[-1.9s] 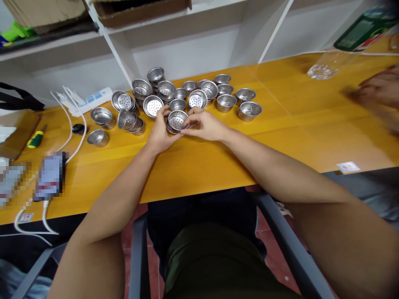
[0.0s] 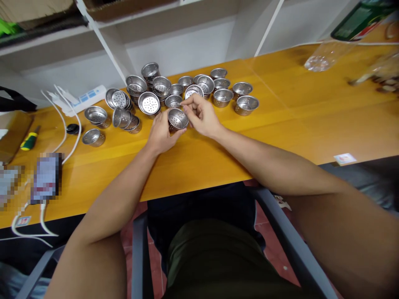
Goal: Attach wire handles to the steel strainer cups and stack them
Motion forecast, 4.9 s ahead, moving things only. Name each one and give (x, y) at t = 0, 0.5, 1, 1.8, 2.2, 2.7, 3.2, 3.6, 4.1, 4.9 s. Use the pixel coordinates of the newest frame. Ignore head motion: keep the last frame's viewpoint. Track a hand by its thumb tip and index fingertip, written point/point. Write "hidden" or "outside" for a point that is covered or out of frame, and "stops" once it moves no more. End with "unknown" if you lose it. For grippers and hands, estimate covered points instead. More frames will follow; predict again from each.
steel strainer cup: (178, 120) (192, 129) (186, 124) (186, 124) (186, 124) (186, 124) (186, 124) hidden hidden hidden
steel strainer cup: hidden (167, 120) (172, 121) (169, 118) (171, 115) (174, 113) (175, 112) (180, 115) (179, 116) (182, 118)
thin wire handle: (186, 105) (239, 122) (234, 124) stops
thin wire handle: hidden hidden hidden hidden hidden hidden (203, 100) (219, 127) hidden hidden
left hand: (186, 130)/(175, 110) (195, 140)/(190, 118) (184, 136)/(179, 111) (175, 131)/(162, 109) (178, 129)/(171, 104) (184, 125)/(173, 102) (188, 124)/(174, 100) (186, 125)/(176, 104) (185, 126)/(176, 106) (184, 128)/(172, 103)
right hand: (179, 105)/(177, 107) (224, 119)/(226, 119) unknown

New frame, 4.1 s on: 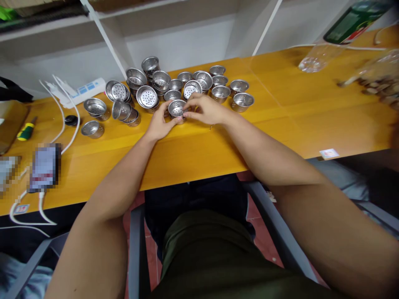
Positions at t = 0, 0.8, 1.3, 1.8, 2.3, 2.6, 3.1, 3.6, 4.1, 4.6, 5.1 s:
steel strainer cup: (192, 90) (192, 91) (171, 104) (171, 104) (165, 105) (174, 100) (177, 104) (176, 104) (173, 104) (173, 104) hidden
steel strainer cup: hidden hidden (191, 95) (191, 95) (191, 95) (191, 95) (191, 95) (191, 95) (195, 97) (181, 88) (173, 104)
thin wire handle: hidden hidden hidden hidden (216, 106) (215, 116) hidden hidden hidden hidden hidden
left hand: (183, 120)/(175, 101) (182, 122)/(170, 98) (179, 124)/(167, 90) (180, 122)/(171, 91) (175, 121)/(155, 88) (179, 118)/(162, 90) (182, 117)/(171, 97) (180, 118)/(171, 97) (175, 116)/(168, 95) (184, 123)/(170, 87) (183, 129)/(176, 95)
right hand: (181, 117)/(181, 113) (189, 104)/(188, 105) (178, 114)/(172, 113) (177, 111)/(179, 114) (204, 93)/(206, 98) (202, 108)/(201, 106) (182, 114)/(179, 103) (183, 105)/(179, 102) (191, 109)/(195, 112) (186, 104)/(187, 109) (177, 117)/(181, 119)

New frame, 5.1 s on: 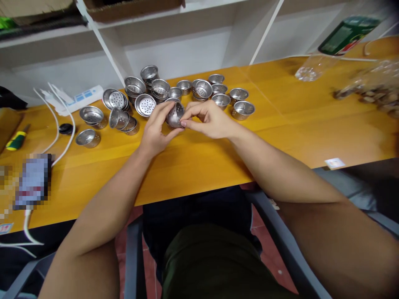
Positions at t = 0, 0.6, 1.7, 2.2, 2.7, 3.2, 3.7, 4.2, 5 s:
steel strainer cup: (175, 115) (174, 113) (169, 106) (173, 107) stops
steel strainer cup: (145, 105) (145, 105) (145, 105) (145, 105) (145, 105) (145, 105) (150, 107) (142, 97) (172, 110)
left hand: (183, 139)/(177, 104) (183, 133)/(174, 102) (174, 116)/(161, 94) (177, 120)/(168, 96) (178, 121)/(168, 97) (163, 117)/(137, 92) (160, 117)/(143, 96) (160, 109)/(136, 87) (178, 129)/(169, 98)
right hand: (178, 127)/(181, 128) (174, 123)/(179, 126) (182, 113)/(180, 102) (178, 111)/(175, 107) (176, 112)/(177, 112) (173, 123)/(177, 97) (174, 124)/(179, 107) (173, 126)/(177, 107) (175, 127)/(176, 126)

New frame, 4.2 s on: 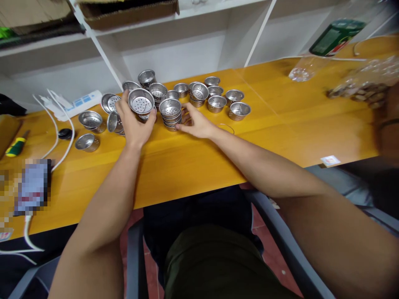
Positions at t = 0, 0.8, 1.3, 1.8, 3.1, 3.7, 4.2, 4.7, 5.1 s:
steel strainer cup: (141, 102) (170, 114) (162, 109) (159, 100) (165, 106) stops
steel strainer cup: hidden (144, 109) (144, 109) (144, 109) (144, 109) (146, 111) (135, 102) (137, 104) (165, 121)
thin wire handle: hidden hidden (191, 105) (197, 121) hidden hidden hidden hidden hidden
left hand: (158, 113)/(134, 92) (176, 131)/(167, 102) (171, 129)/(151, 98) (163, 114)/(147, 90) (172, 121)/(158, 95) (158, 121)/(148, 111) (152, 118)/(129, 96) (153, 115)/(127, 96) (177, 137)/(157, 106)
right hand: (172, 129)/(175, 110) (174, 130)/(175, 129) (206, 84)/(196, 102) (186, 114)/(187, 108) (175, 114)/(166, 99) (179, 115)/(177, 105) (178, 123)/(179, 120) (174, 137)/(168, 123) (182, 123)/(172, 119)

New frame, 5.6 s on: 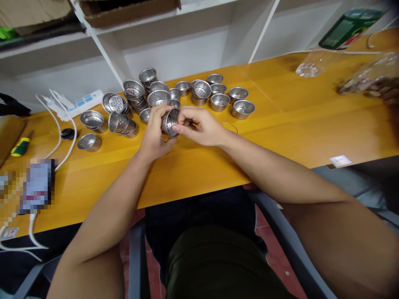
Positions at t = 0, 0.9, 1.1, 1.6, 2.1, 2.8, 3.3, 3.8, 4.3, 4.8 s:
steel strainer cup: (171, 123) (150, 105) (134, 99) (154, 92) (158, 98) stops
steel strainer cup: (145, 115) (145, 115) (145, 115) (145, 115) (145, 115) (145, 115) (145, 115) (148, 120) (135, 104) (167, 112)
thin wire handle: hidden (196, 121) (196, 130) hidden hidden hidden hidden hidden hidden hidden
left hand: (185, 133)/(172, 109) (169, 118)/(139, 91) (154, 106)/(123, 84) (163, 103)/(146, 86) (166, 110)/(142, 85) unknown
right hand: (170, 129)/(183, 129) (191, 114)/(203, 114) (192, 134)/(201, 127) (171, 130)/(163, 99) (172, 128)/(163, 98) (174, 122)/(164, 95) (173, 127)/(169, 96) (174, 138)/(173, 138) (174, 139)/(168, 131) (171, 133)/(166, 129)

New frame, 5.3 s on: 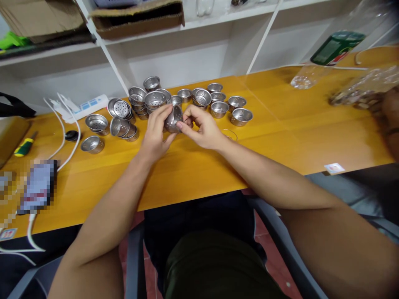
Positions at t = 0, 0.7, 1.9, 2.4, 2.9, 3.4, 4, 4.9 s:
steel strainer cup: (174, 119) (155, 112) (155, 96) (154, 97) (141, 98) stops
steel strainer cup: (241, 116) (241, 116) (241, 116) (241, 116) (241, 116) (236, 117) (180, 128) (183, 126)
left hand: (180, 135)/(174, 108) (166, 128)/(142, 100) (163, 116)/(148, 89) (162, 118)/(141, 87) (160, 115)/(139, 85) (183, 130)/(172, 99) (189, 140)/(177, 111) (192, 139)/(182, 112)
right hand: (174, 126)/(184, 125) (186, 127)/(197, 127) (166, 120)/(153, 90) (184, 133)/(175, 127) (212, 144)/(204, 137) (242, 127)/(240, 127) (180, 140)/(181, 141) (182, 134)/(187, 133)

